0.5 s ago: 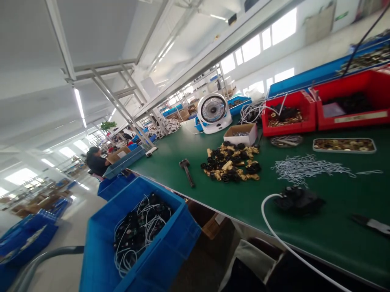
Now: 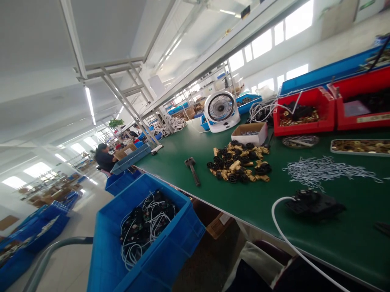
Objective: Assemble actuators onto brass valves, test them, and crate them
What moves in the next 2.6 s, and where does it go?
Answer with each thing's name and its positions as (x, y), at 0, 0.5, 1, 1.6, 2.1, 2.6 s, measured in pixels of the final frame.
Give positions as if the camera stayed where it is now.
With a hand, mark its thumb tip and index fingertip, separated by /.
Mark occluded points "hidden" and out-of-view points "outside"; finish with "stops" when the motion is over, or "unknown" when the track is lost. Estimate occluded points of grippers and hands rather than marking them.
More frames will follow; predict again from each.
black actuator with white cable: (312, 206) (320, 209) (338, 217) (357, 225) (362, 230) (372, 233)

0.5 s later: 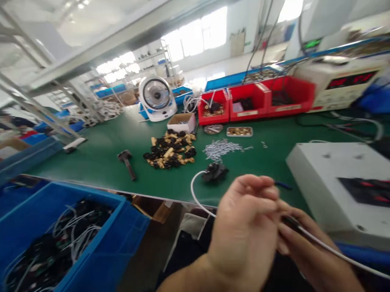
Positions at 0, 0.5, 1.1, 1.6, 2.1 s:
black actuator with white cable: (220, 173) (220, 176) (224, 179) (227, 181) (229, 181)
left hand: (280, 196)/(270, 183) (275, 212)/(260, 192) (285, 215)/(275, 206) (289, 234)/(293, 231) (285, 240)/(296, 238)

